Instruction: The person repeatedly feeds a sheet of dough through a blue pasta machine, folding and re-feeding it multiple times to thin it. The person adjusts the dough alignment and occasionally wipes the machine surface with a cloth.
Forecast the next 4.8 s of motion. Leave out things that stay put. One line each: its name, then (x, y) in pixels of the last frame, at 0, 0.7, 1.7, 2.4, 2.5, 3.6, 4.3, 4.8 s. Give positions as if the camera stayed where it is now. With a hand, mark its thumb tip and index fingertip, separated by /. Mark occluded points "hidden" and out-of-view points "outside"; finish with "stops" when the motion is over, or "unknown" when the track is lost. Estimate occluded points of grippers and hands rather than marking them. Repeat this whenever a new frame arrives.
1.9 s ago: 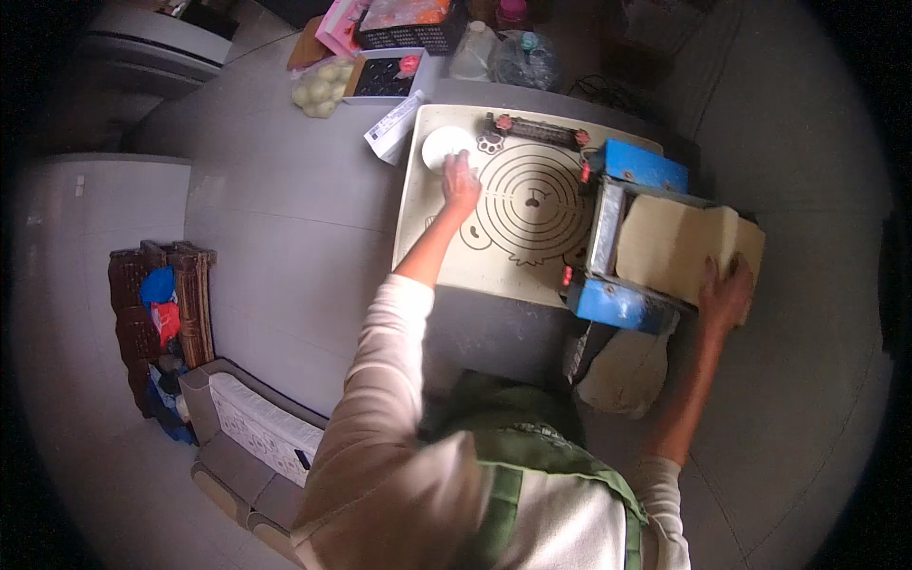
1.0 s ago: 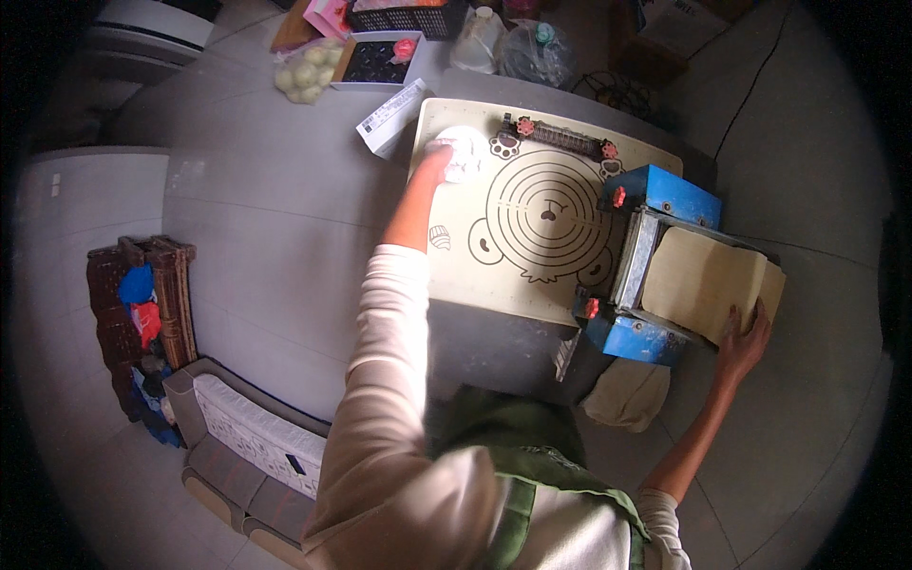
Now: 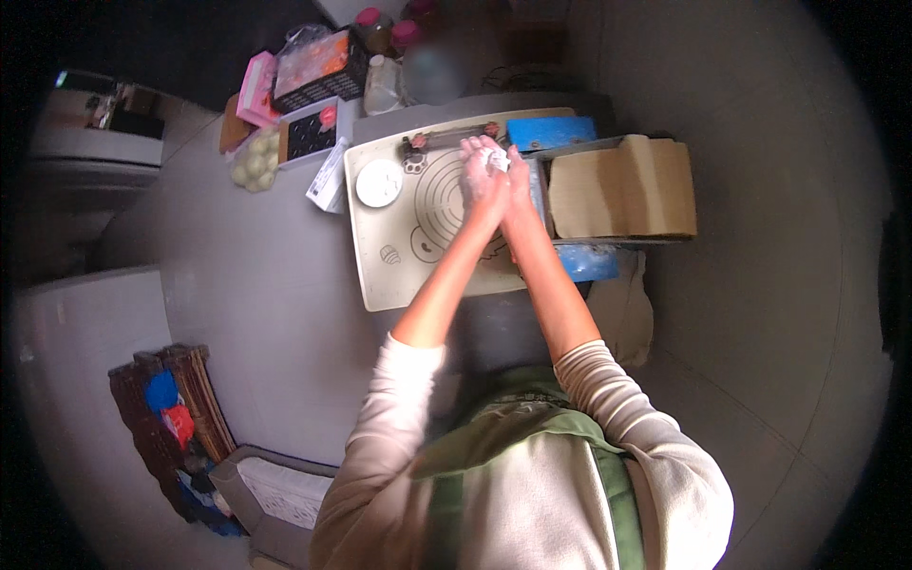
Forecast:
handful of white flour: (497, 161) (568, 173) (602, 146) (594, 141) (594, 140) (621, 148) (619, 153) (628, 152)
left hand: (492, 153)/(484, 143) (543, 153)/(552, 152) (582, 213)/(580, 214) (603, 215)/(585, 186) (599, 212)/(577, 184) (661, 245)/(666, 234) (562, 208)/(568, 197) (568, 200)/(571, 176)
right hand: (513, 147)/(481, 141) (581, 149)/(577, 148) (602, 121)/(602, 137) (594, 115)/(589, 131) (595, 114)/(590, 130) (619, 117)/(620, 136) (615, 123)/(614, 139) (627, 124)/(626, 140)

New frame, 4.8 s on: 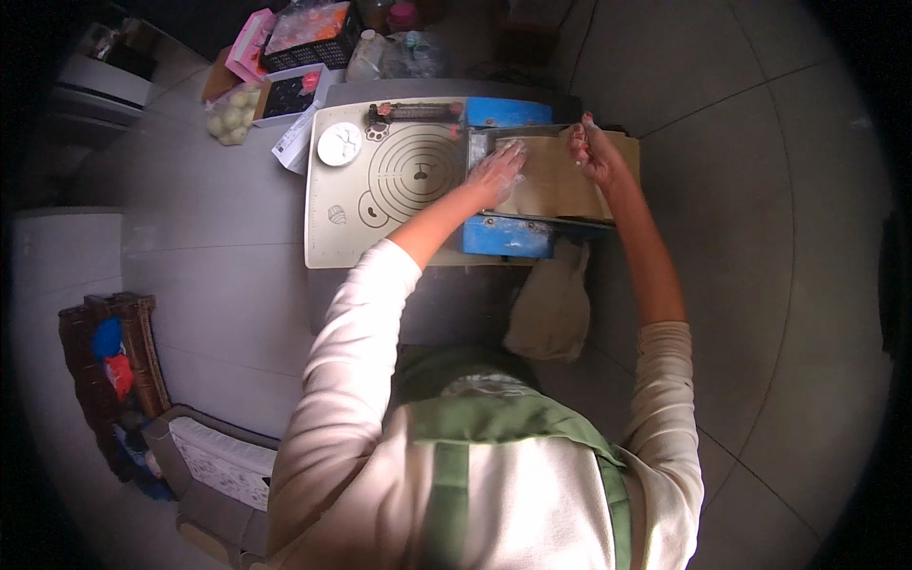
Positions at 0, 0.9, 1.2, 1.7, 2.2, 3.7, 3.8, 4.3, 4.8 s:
pale dough sheet: (556, 180) (567, 175) (581, 178) (566, 175) (571, 176) (569, 171) (572, 176) (569, 176) (560, 174)
handful of white flour: (581, 141) (602, 140) (616, 142) (604, 135) (621, 140) (610, 137) stops
left hand: (515, 180)/(522, 158) (550, 204)/(549, 172) (570, 179)/(562, 155) (531, 204)/(537, 187) (566, 208)/(563, 202) (575, 204)/(565, 176) (559, 183)/(541, 155) (544, 212)/(544, 194) (583, 220)/(577, 194)
right hand: (585, 115)/(581, 129) (606, 125)/(599, 127) (619, 126)/(609, 127) (606, 123)/(597, 128) (622, 131)/(619, 136) (615, 133)/(612, 133) (620, 132)/(617, 134) (621, 134)/(618, 136) (612, 146)/(609, 139)

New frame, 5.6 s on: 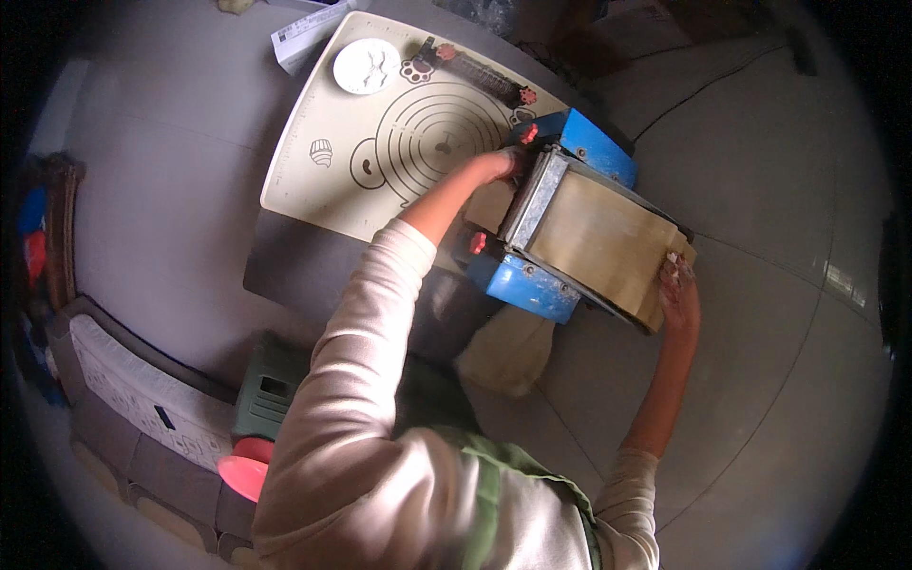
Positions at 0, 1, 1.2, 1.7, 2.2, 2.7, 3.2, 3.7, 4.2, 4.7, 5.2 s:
pale dough sheet: (607, 245) (606, 243) (604, 244) (616, 243) (610, 237) (607, 232) (617, 235) (599, 215) (607, 225) (611, 233) (608, 234)
handful of white flour: (673, 259) (671, 254) (667, 254) (672, 242) (667, 237) (664, 229) (670, 232) (666, 223) (665, 221) (671, 226) (661, 218)
left hand: (538, 164)/(544, 167) (491, 229)/(498, 219) (481, 229)/(482, 227) (561, 217)/(578, 201) (550, 254)/(559, 233) (556, 253)/(571, 228) (582, 264)/(594, 237) (608, 261)/(616, 227) (577, 238)/(582, 204) (635, 283)/(623, 244) (577, 263)/(573, 235)
right hand: (671, 269)/(670, 257) (676, 256)/(672, 248) (669, 261)/(667, 250) (677, 239)/(670, 244) (671, 233)/(665, 235) (669, 224)/(660, 228) (675, 227)/(671, 225) (668, 225)/(665, 217) (668, 222)/(666, 217) (672, 226)/(668, 224) (671, 218)/(661, 209)

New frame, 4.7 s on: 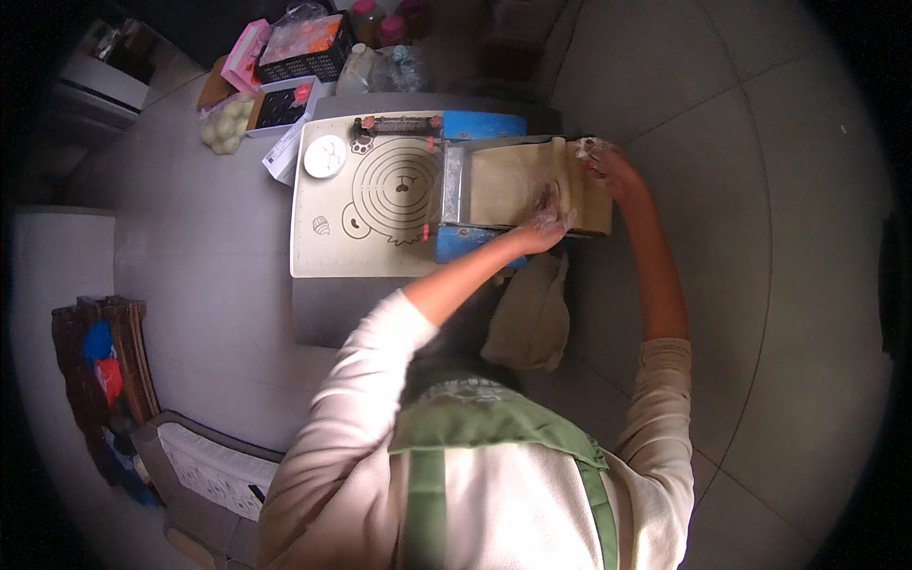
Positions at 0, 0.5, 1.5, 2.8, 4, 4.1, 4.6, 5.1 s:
handful of white flour: (586, 150) (578, 149) (577, 155) (584, 157) (585, 164) (586, 164) (581, 159) (570, 161)
left hand: (571, 209)/(552, 187) (520, 220)/(514, 203) (544, 213)/(541, 185) (574, 210)/(559, 181) (547, 226)/(545, 203) (528, 227)/(529, 214) (490, 207)/(486, 202) (439, 191)/(432, 182)
right hand: (586, 148)/(582, 150) (583, 143)/(575, 143) (582, 143)/(581, 151) (590, 150)/(585, 153) (590, 152)/(587, 156) (586, 155)/(585, 159) (584, 156)/(583, 161) (571, 159)/(566, 157)

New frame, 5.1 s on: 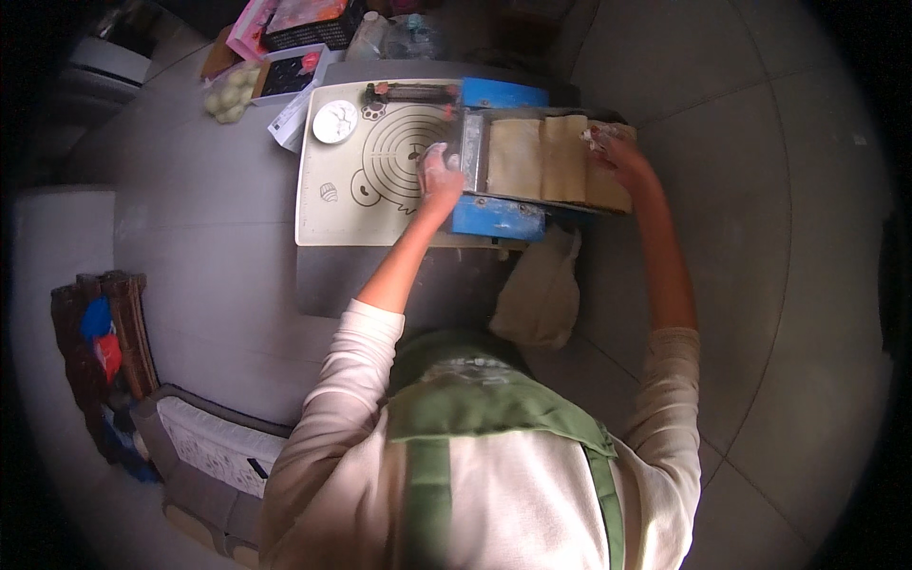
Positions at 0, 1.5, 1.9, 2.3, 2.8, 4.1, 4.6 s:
handful of white flour: (593, 138) (599, 143) (597, 141) (611, 138) (610, 143) (612, 132) (609, 135)
left hand: (457, 159)/(450, 150) (450, 207)/(448, 206) (447, 193)/(446, 199) (528, 165)/(522, 130) (587, 204)/(590, 176) (566, 166)/(553, 143) (538, 199)/(534, 193)
right hand: (594, 137)/(588, 135) (601, 138)/(597, 142) (595, 137)/(591, 139) (607, 129)/(606, 136) stops

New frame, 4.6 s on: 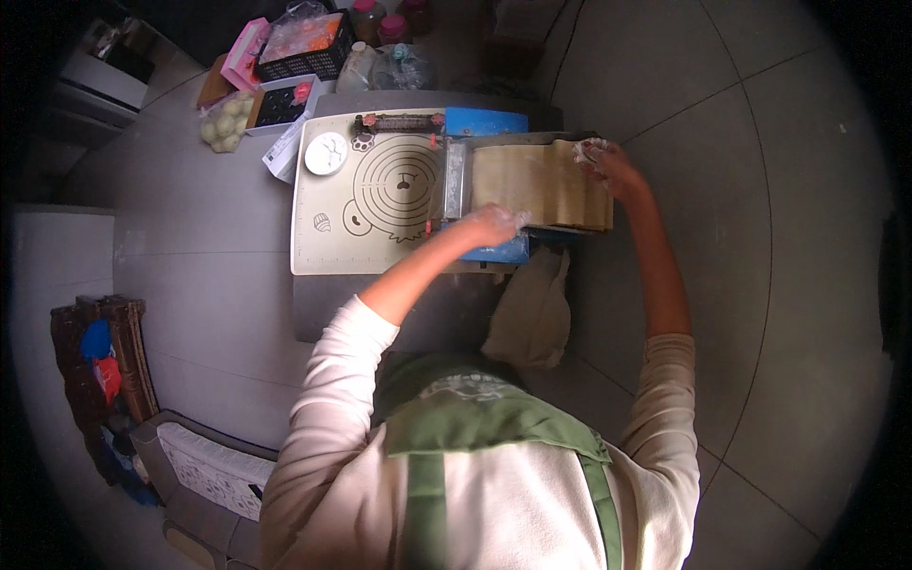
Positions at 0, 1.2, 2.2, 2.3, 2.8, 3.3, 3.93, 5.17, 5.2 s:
left hand: (520, 220)/(516, 214) (561, 197)/(548, 172) (582, 207)/(555, 172) (589, 212)/(560, 173) (525, 184)/(512, 154) (554, 229)/(559, 205) (532, 221)/(525, 201) (520, 221)/(517, 195) (519, 220)/(513, 195)

